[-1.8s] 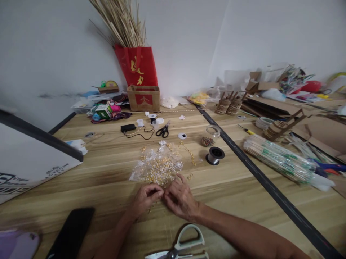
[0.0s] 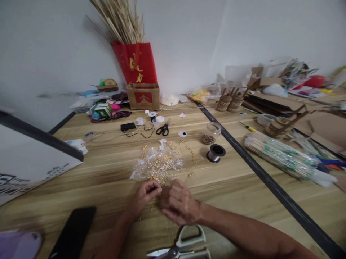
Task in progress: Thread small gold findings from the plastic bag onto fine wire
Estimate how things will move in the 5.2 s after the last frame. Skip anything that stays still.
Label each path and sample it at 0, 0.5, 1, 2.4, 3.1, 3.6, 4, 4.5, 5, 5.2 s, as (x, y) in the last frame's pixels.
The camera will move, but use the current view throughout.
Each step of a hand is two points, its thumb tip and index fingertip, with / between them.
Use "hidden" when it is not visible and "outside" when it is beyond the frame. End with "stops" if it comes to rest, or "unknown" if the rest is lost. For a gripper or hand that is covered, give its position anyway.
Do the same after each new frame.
left hand: (163, 190)/(159, 194) (164, 190)/(160, 194) (164, 190)/(160, 193) (162, 190)/(159, 194) (161, 192)/(158, 195) (150, 174)/(150, 177) (157, 175)/(158, 179) (157, 177)/(160, 177) stops
right hand: (163, 213)/(167, 211) (162, 235)/(165, 228) (161, 243)/(162, 228) (166, 193)/(164, 194) (166, 194)/(165, 195) (165, 204)/(161, 203) (164, 204)/(161, 204) stops

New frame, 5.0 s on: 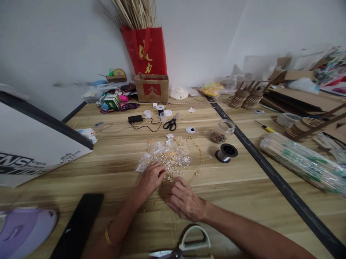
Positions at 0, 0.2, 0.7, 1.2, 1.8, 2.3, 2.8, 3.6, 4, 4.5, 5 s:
left hand: (164, 171)/(167, 174) (162, 171)/(166, 172) (163, 173)/(165, 176) (166, 170)/(169, 169) (166, 170)/(168, 172) (164, 172)/(166, 174) (162, 172)/(165, 174) (162, 176)/(162, 178) (161, 175)/(162, 179) (163, 174)/(164, 178) (158, 169)/(161, 166)

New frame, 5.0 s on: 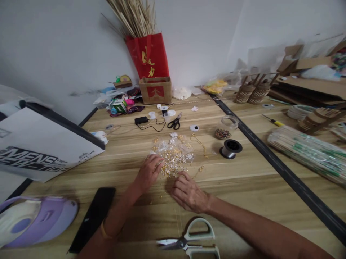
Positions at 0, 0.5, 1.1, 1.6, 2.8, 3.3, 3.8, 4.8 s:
left hand: (163, 165)/(166, 162) (167, 183)/(164, 156) (163, 159)/(164, 150) (170, 186)/(172, 184) (169, 187)/(169, 191) (167, 184)/(168, 191) (167, 185)/(170, 187) (159, 179)/(167, 178)
right hand: (173, 194)/(174, 196) (174, 192)/(175, 194) (175, 189)/(175, 190) (177, 185)/(174, 186) (174, 189)/(173, 190) (174, 187)/(174, 190) (174, 186)/(176, 187) (175, 186)/(175, 186)

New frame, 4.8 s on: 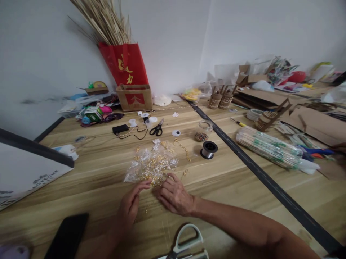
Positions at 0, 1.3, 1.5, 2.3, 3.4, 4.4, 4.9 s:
left hand: (142, 191)/(151, 188) (154, 196)/(155, 201) (154, 196)/(154, 202) (144, 179)/(145, 182) (147, 200)/(147, 206) (143, 209)/(144, 214) (140, 209)/(140, 215)
right hand: (159, 196)/(160, 196) (159, 198)/(159, 197) (160, 197)/(159, 199) (160, 197)/(159, 200) (163, 191)/(164, 191) (188, 171)/(187, 171) (191, 169)/(190, 171)

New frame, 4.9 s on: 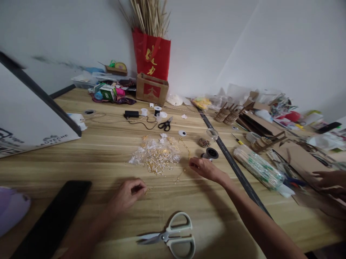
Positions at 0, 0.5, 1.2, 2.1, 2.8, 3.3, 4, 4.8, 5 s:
right hand: (193, 167)/(192, 168) (189, 171)/(190, 174) (196, 174)/(196, 178) (184, 181)/(185, 182) (188, 178)/(183, 178) (184, 176)/(182, 178) (186, 178)/(183, 179) (182, 177)/(179, 178) (182, 177)/(181, 179)

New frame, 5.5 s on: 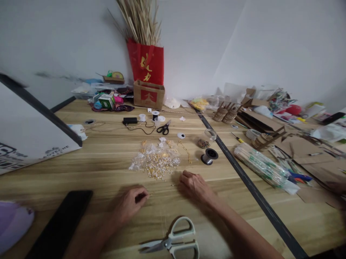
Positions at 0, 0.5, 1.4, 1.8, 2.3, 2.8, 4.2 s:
left hand: (148, 195)/(147, 201) (155, 190)/(154, 196) (165, 186)/(165, 193) (166, 189)/(165, 195) (165, 190)/(165, 196) (166, 189)/(166, 196) (165, 187)/(166, 193)
right hand: (183, 183)/(183, 186) (183, 183)/(183, 186) (203, 195)/(203, 195) (206, 194)/(207, 199) (207, 189)/(204, 191) (213, 183)/(211, 180) (169, 190)/(170, 192)

